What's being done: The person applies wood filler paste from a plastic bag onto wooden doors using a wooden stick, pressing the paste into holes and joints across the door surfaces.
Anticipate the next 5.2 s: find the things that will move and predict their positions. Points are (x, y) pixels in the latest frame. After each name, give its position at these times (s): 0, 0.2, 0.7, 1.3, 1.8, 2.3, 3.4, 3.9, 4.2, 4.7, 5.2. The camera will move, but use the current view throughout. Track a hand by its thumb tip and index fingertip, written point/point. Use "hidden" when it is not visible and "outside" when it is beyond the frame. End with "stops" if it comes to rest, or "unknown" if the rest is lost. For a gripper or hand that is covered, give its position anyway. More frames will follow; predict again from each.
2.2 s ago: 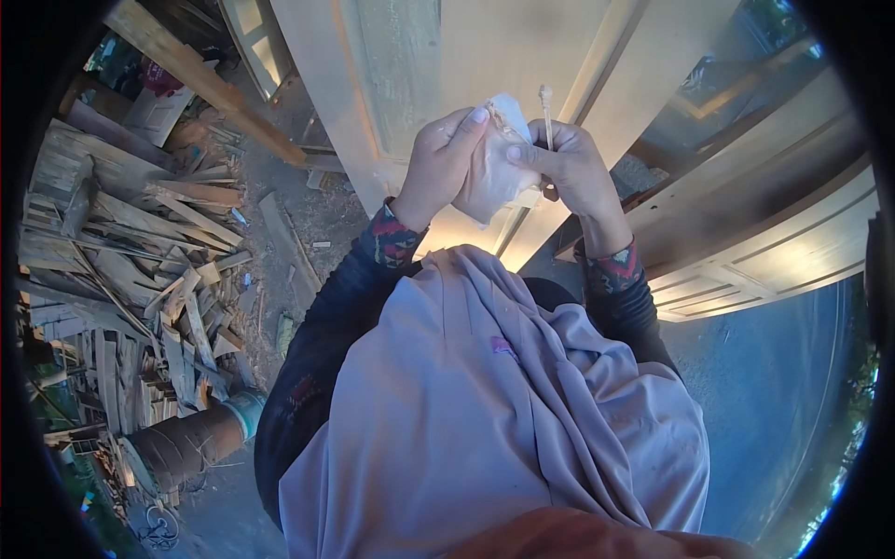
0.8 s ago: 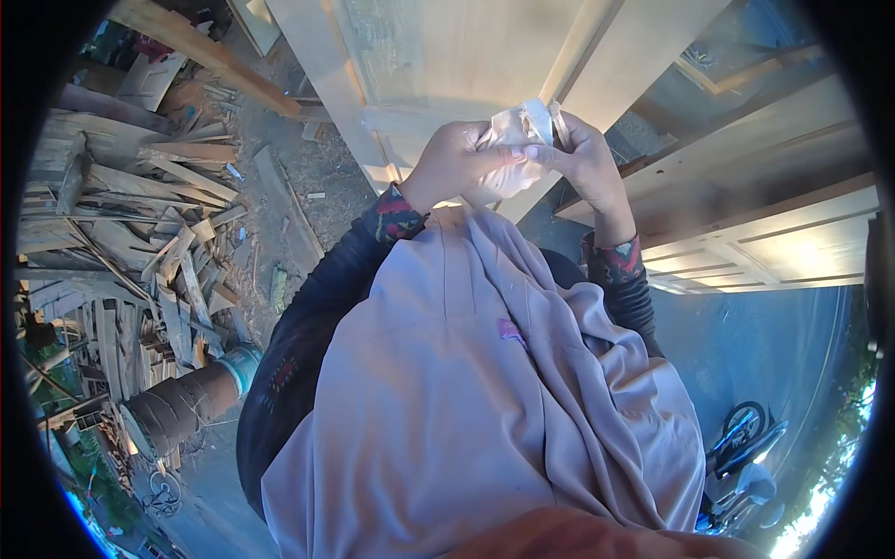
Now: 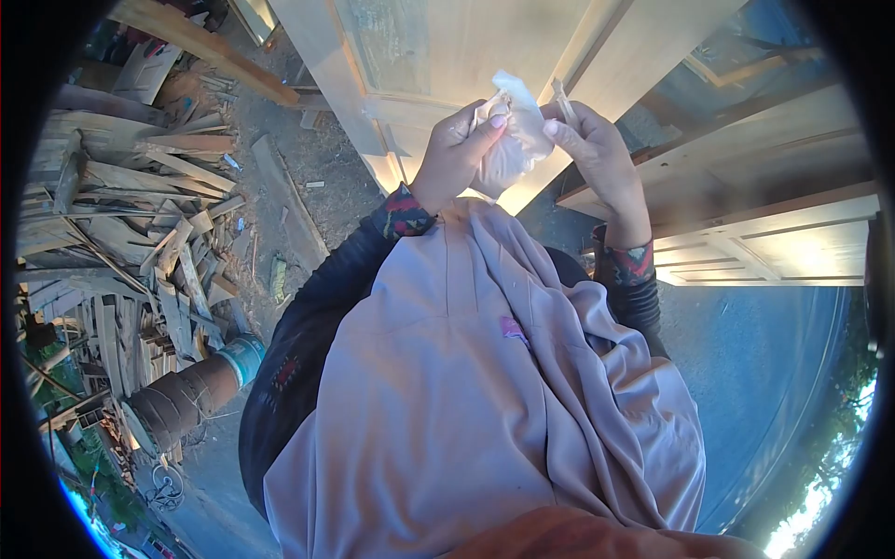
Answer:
plastic bag of wood filler: (512, 133) (506, 133) (497, 134) (480, 118) (355, 31) outside outside stops
thin wooden stick: (565, 108) (553, 113) (520, 111) (497, 114) (532, 4) hidden hidden hidden hidden hidden hidden
left hand: (499, 116)/(511, 112) (489, 110)/(499, 110) (481, 109)/(493, 110) (477, 111)/(467, 114) (321, 25)/(338, 17) outside outside stops
right hand: (547, 122)/(543, 119) (572, 127)/(570, 112) (542, 128)/(538, 116) (514, 124)/(508, 122) (557, 10)/(534, 3) unknown

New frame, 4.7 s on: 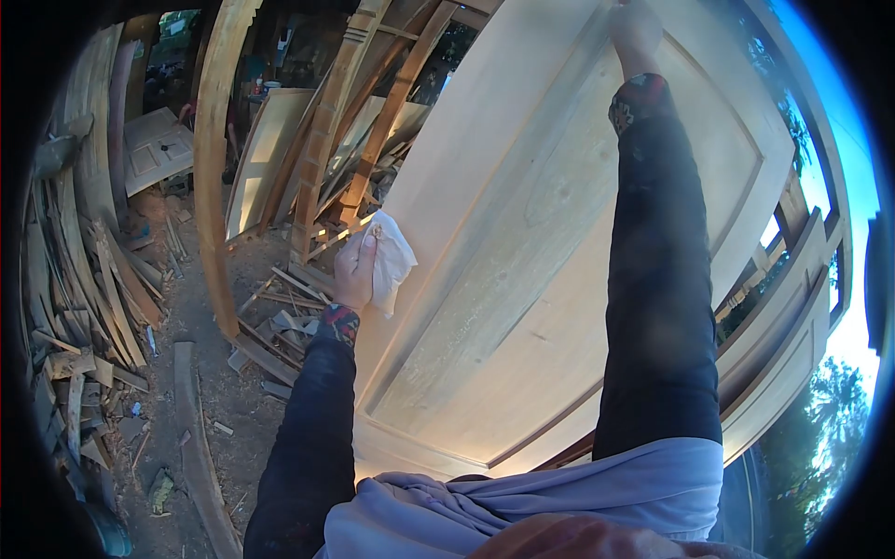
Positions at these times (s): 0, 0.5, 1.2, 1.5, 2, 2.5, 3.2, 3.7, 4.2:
thin wooden stick: (617, 11) (605, 27) (606, 22) (610, 32) (625, 5) (638, 1) (610, 13) (614, 14) (619, 15)
right hand: outside/(624, 4) (610, 21)/(616, 25) (612, 6)/(613, 8) (611, 20)/(618, 19) (636, 9)/(633, 8) (650, 2)/(649, 2) (609, 15)/(609, 20) (610, 4)/(612, 7) (622, 17)/(617, 12)

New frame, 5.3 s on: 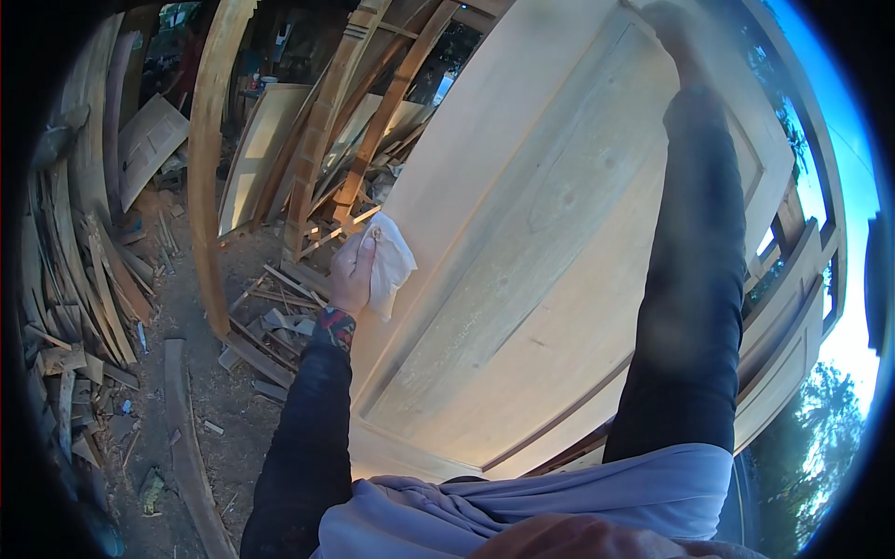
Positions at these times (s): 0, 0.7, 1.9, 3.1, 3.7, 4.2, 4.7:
thin wooden stick: (633, 10) (635, 9) (640, 12) outside (632, 1) (636, 10) (623, 35)
right hand: (651, 15)/(652, 12) (645, 11)/(648, 5) (650, 14)/(649, 11) outside outside (645, 9)/(645, 2) (620, 7)/(625, 11)

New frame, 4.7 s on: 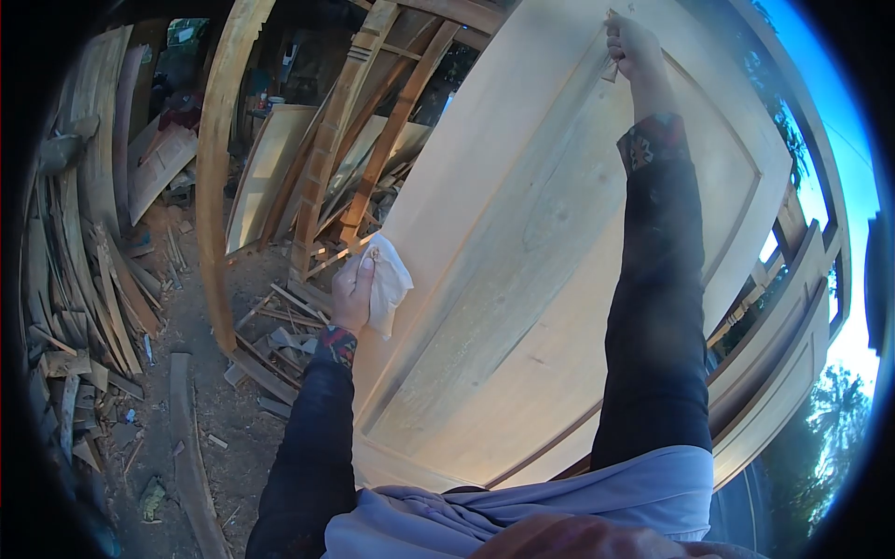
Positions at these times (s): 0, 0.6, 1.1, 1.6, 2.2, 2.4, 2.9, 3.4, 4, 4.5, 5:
thin wooden stick: (613, 49) (597, 67) (595, 66) (600, 52) (607, 34) (609, 27) (621, 22) (644, 35) (613, 367) (610, 390) (585, 440)
right hand: (608, 20)/(613, 25) (590, 20)/(592, 25) (587, 18)/(590, 15) (588, 32)/(588, 29) (612, 24)/(611, 15) (620, 18)/(618, 10) (621, 13)/(627, 11) (655, 40)/(661, 47) (609, 338)/(596, 344) (619, 363)/(605, 360) (577, 420)/(574, 427)

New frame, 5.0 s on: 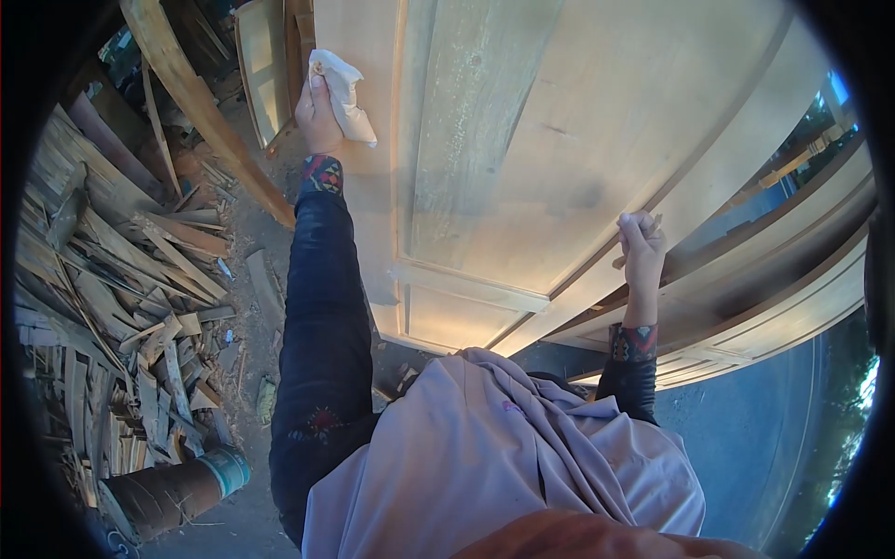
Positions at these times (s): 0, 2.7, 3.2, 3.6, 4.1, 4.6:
plastic bag of wood filler: (343, 95) hidden hidden hidden (578, 372) (553, 355)
thin wooden stick: (639, 242) hidden hidden hidden (603, 382) (585, 358)

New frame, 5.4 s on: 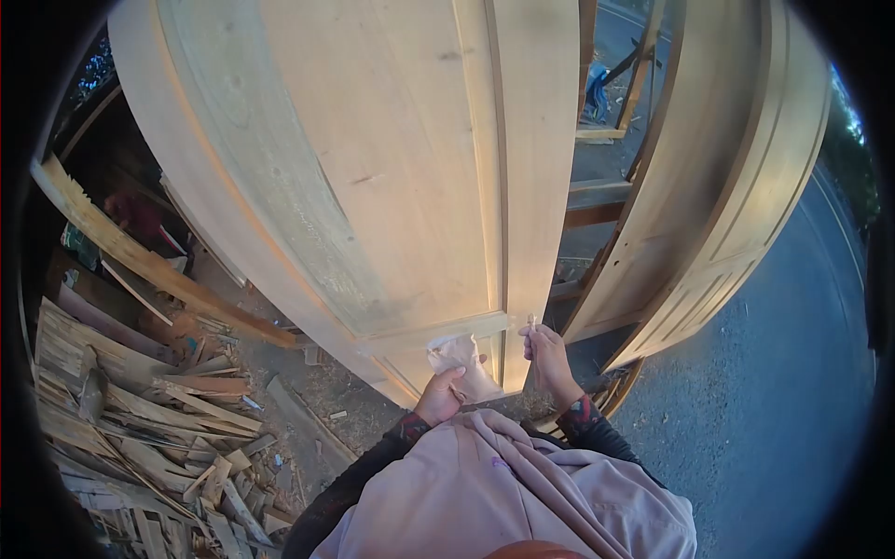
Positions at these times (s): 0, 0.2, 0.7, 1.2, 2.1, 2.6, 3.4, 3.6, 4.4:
plastic bag of wood filler: (460, 365) (470, 364) (474, 365) (392, 233) (388, 215) stops
thin wooden stick: (533, 335) (486, 333) hidden hidden hidden hidden hidden hidden hidden
left hand: (461, 370)/(470, 350) (471, 374)/(479, 349) (478, 374)/(479, 356) (398, 246)/(391, 228) (393, 224)/(388, 209) stops
right hand: (533, 333)/(520, 334) (491, 334)/(480, 334) (484, 351)/(474, 348) outside unknown

